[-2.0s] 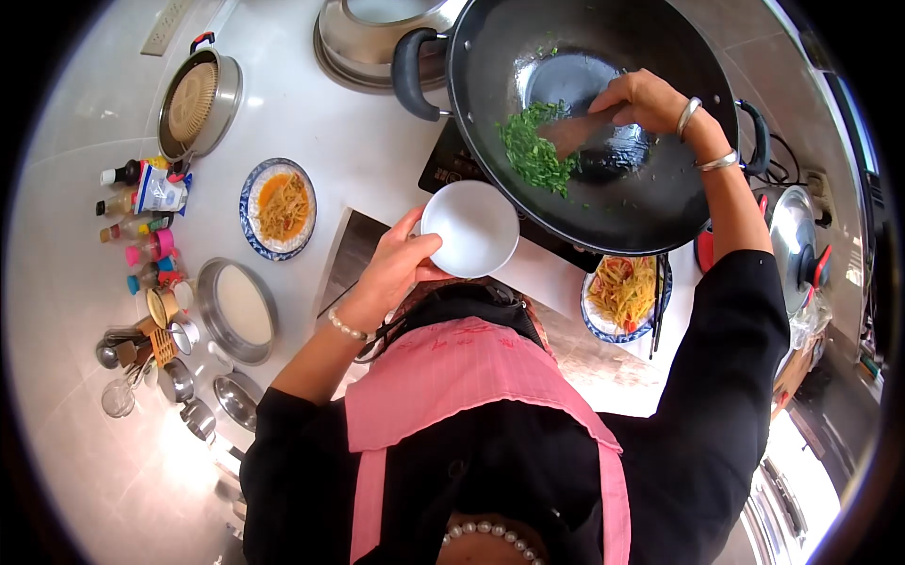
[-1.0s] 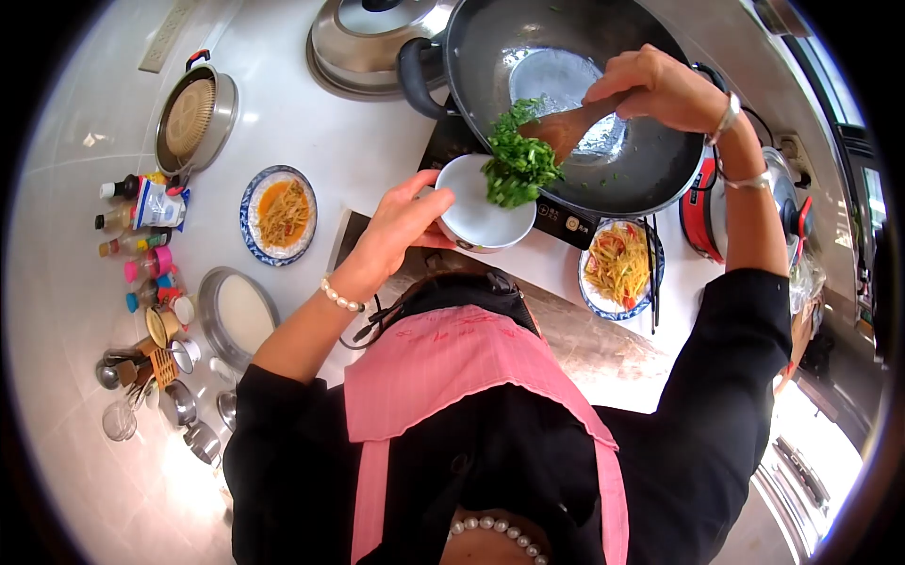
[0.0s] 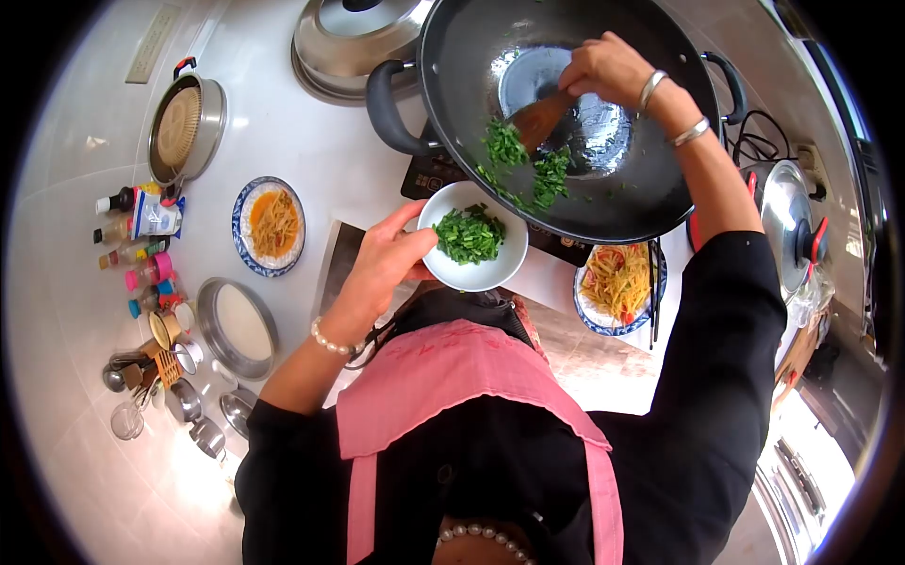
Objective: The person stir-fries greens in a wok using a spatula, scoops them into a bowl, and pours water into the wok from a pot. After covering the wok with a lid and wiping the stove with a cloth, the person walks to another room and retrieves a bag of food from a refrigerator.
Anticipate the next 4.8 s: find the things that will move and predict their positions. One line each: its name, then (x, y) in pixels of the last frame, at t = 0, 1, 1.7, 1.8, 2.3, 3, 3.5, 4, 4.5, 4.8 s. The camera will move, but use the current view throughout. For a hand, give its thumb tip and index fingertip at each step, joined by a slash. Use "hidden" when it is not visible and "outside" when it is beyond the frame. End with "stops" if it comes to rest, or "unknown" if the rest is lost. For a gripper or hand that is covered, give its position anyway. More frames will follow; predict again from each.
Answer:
small white bowl: (472, 236) (482, 253) (496, 257) (495, 258) (494, 257) (473, 245) (440, 213) (426, 210) (472, 252) (484, 256)
wooden spatula: (546, 114) (630, 112) (563, 178) (567, 196) (587, 134) (508, 229) (529, 88) (498, 143) (587, 140) (549, 189)
chopped greens: (470, 234) (478, 255) (490, 261) (490, 262) (491, 255) (468, 248) (439, 213) (425, 210) (471, 251) (482, 254)
left hand: (433, 234)/(439, 209) (445, 245)/(453, 220) (459, 251)/(468, 226) (459, 252)/(470, 226) (456, 253)/(464, 222) (432, 239)/(446, 212) (397, 211)/(406, 186) (386, 209)/(401, 182) (433, 245)/(441, 219) (446, 254)/(454, 221)
right hand: (581, 86)/(574, 83) (672, 103)/(670, 95) (615, 159)/(622, 159) (630, 187)/(637, 189) (638, 122)/(643, 126) (586, 222)/(589, 216) (565, 62)/(572, 70) (578, 139)/(571, 140) (624, 121)/(624, 122) (590, 173)/(594, 173)

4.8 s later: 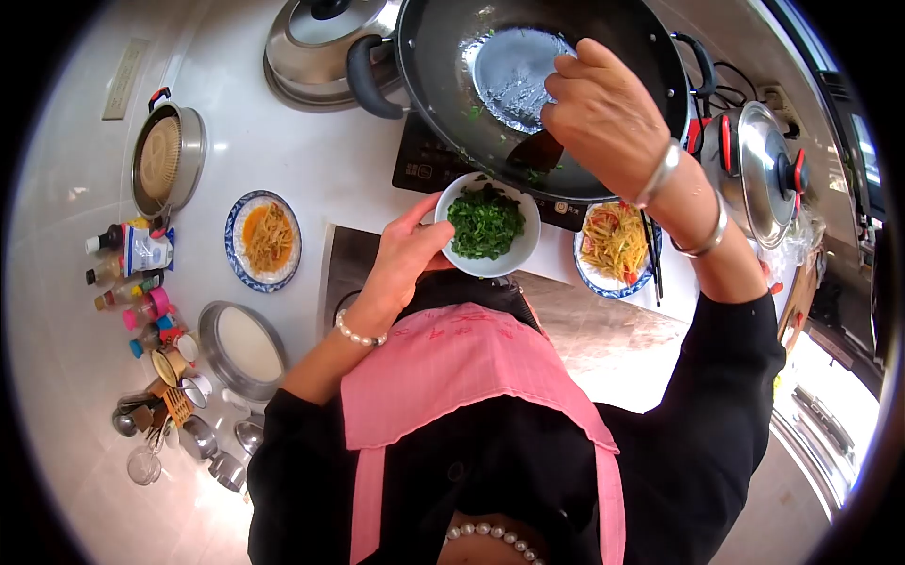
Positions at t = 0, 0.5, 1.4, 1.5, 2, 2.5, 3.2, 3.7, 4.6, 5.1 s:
small white bowl: (486, 225) (455, 211) (430, 216) (408, 206) (309, 156) (309, 152) (309, 152) hidden hidden hidden
wooden spatula: (539, 150) (475, 117) (584, 87) (578, 91) (523, 105) hidden hidden hidden hidden hidden
chopped greens: (484, 223) (453, 213) (430, 216) (409, 204) (310, 157) (305, 160) (305, 160) hidden hidden hidden
small steel pot: (228, 470) (228, 470) (228, 470) (228, 470) (228, 470) (228, 470) (228, 470) (228, 470) (281, 543) outside
left hand: (449, 228)/(451, 199) (414, 211)/(422, 186) (394, 227)/(402, 196) (372, 220)/(378, 190) (308, 174)/(305, 166) (333, 230)/(341, 227) (456, 494)/(450, 486) (418, 539)/(414, 533) outside/(429, 563) outside
right hand: (575, 127)/(578, 126) (537, 111)/(530, 95) (642, 108)/(634, 100) (625, 111)/(619, 105) (590, 112)/(584, 96) (405, 272)/(380, 269) (410, 432)/(404, 430) (267, 503)/(268, 502) (286, 543)/(290, 540) outside

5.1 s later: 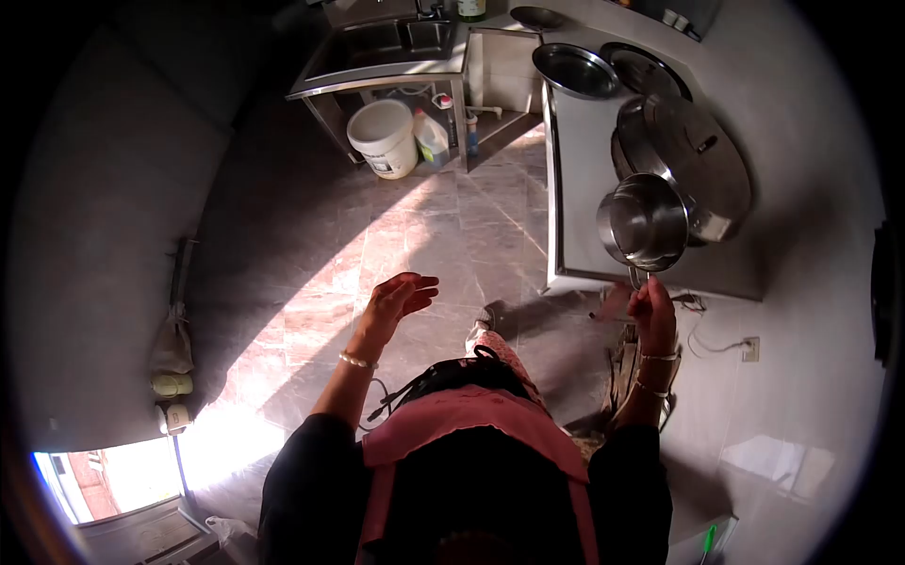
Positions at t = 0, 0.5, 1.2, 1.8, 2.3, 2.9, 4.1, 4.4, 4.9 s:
small steel pot: (643, 223) (586, 50) (627, 35) (620, 45) outside outside (390, 39) (385, 30) (385, 30)
wide steel basin: (574, 69) (574, 69) (578, 73) (570, 74) (520, 38) (397, 17) (353, 42) (355, 42) (351, 49)
left hand: (410, 283)/(423, 282) (395, 110)/(405, 109) (543, 62)/(543, 68) (536, 67)/(535, 64) (477, 34)/(480, 35) (358, 26)/(363, 26) (318, 53)/(324, 54) stops
right hand: (656, 280)/(646, 295) (604, 90)/(602, 106) (631, 62)/(625, 68) (627, 67)/(625, 74) (580, 30)/(581, 32) (477, 10)/(474, 14) (413, 54)/(410, 60) (412, 46)/(406, 54) (388, 51)/(388, 54)

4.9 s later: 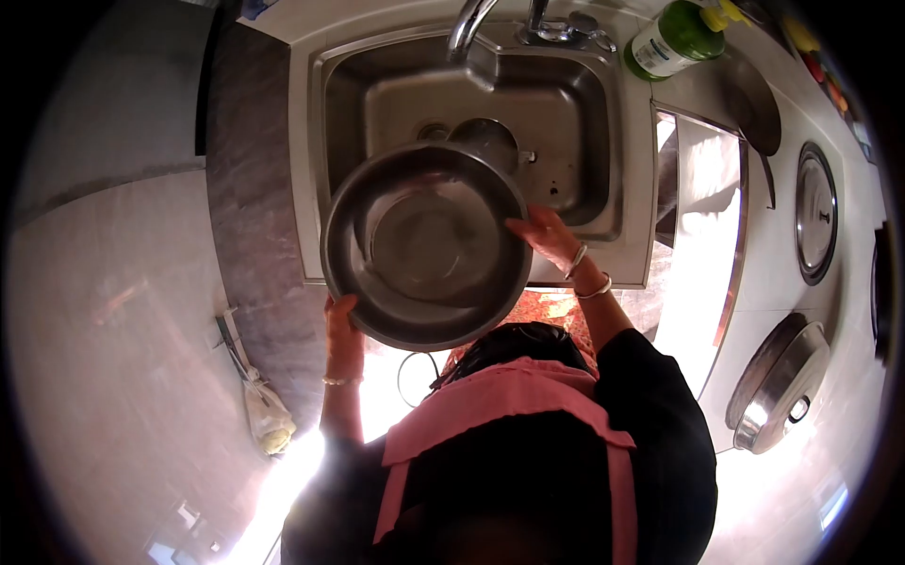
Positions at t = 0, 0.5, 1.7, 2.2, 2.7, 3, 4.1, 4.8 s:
small steel pot: (484, 145) (484, 145) (484, 145) (490, 153) (564, 147) (587, 170) outside outside
wide steel basin: (427, 246) (409, 250) (388, 232) (367, 205) (400, 149) (434, 140) (491, 250) hidden
left hand: (350, 299)/(353, 274) (329, 304)/(331, 284) (311, 287)/(313, 264) (305, 269)/(310, 249) (348, 203)/(339, 183) (375, 173)/(371, 153) (480, 249)/(491, 247) (586, 477)/(587, 473)
right hand: (510, 226)/(508, 222) (493, 227)/(483, 215) (525, 151)/(535, 144) (522, 163)/(527, 165) (619, 183)/(620, 193) (640, 215)/(637, 230) (529, 541)/(520, 540) outside

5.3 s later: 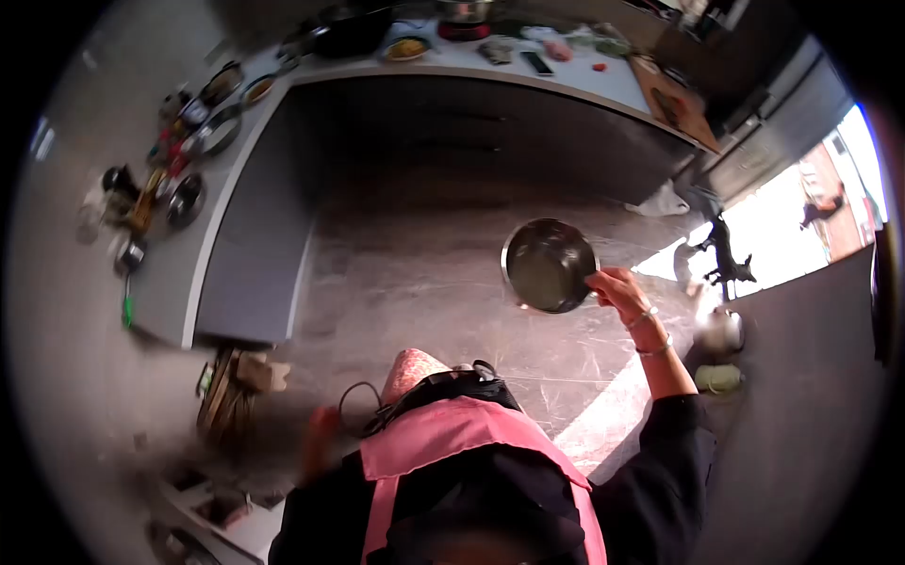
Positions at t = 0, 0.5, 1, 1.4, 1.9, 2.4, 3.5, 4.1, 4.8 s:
wooden spatula: hidden hidden (361, 20) (361, 20) (368, 19) (362, 26) (341, 9) (347, 13) (340, 9)
small steel pot: (549, 266) (454, 87) (378, 1) outside outside outside (386, 2) (380, 5) outside
left hand: (325, 404)/(326, 400) (309, 246)/(316, 246) (294, 142)/(296, 144) (286, 61)/(289, 60) (357, 20)/(365, 20) (359, 23)/(364, 24) (341, 1)/(341, 5) stops
right hand: (588, 276)/(591, 289) (485, 84)/(490, 91) outside outside outside outside outside outside outside

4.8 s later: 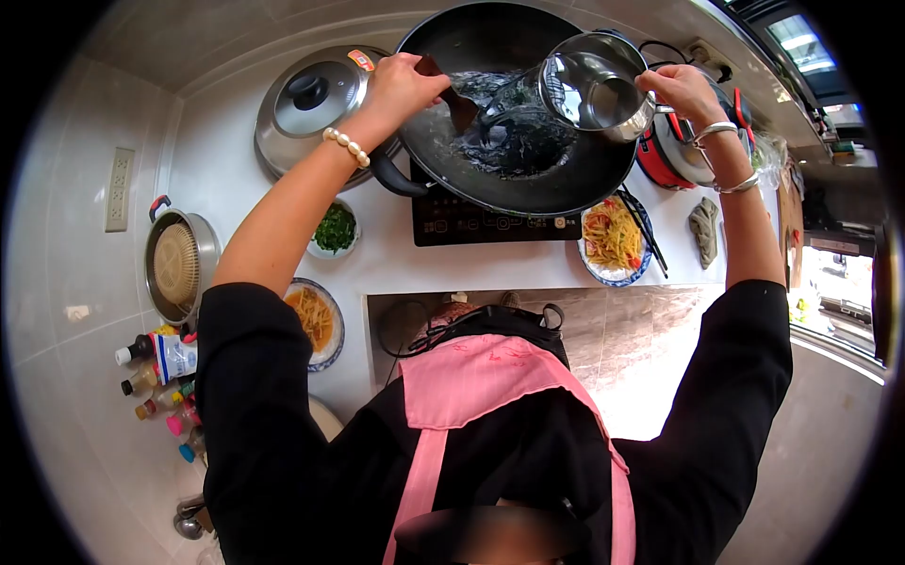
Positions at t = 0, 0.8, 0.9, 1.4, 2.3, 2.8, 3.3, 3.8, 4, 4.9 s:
wooden spatula: (452, 99) (451, 97) (454, 97) (459, 97) (506, 107) (475, 91) (455, 54) (527, 178) (509, 137) hidden
small steel pot: (597, 86) (613, 72) (614, 71) (616, 63) (607, 54) (608, 54) (636, 96) (749, 360) (747, 407) (676, 522)
left hand: (441, 80)/(431, 84) (445, 83)/(439, 81) (445, 83)/(440, 81) (447, 82)/(441, 83) (485, 123)/(489, 114) (450, 85)/(453, 80) (392, 44)/(400, 48) (511, 183)/(523, 173) (502, 136)/(502, 128) (749, 287)/(755, 295)
right hand: (641, 79)/(652, 92) (657, 67)/(675, 81) (658, 66)/(675, 78) (661, 59)/(678, 70) (656, 44)/(673, 54) (667, 59)/(685, 89) (708, 139)/(706, 159) (757, 390)/(743, 392) (747, 426)/(734, 439) (658, 536)/(649, 534)

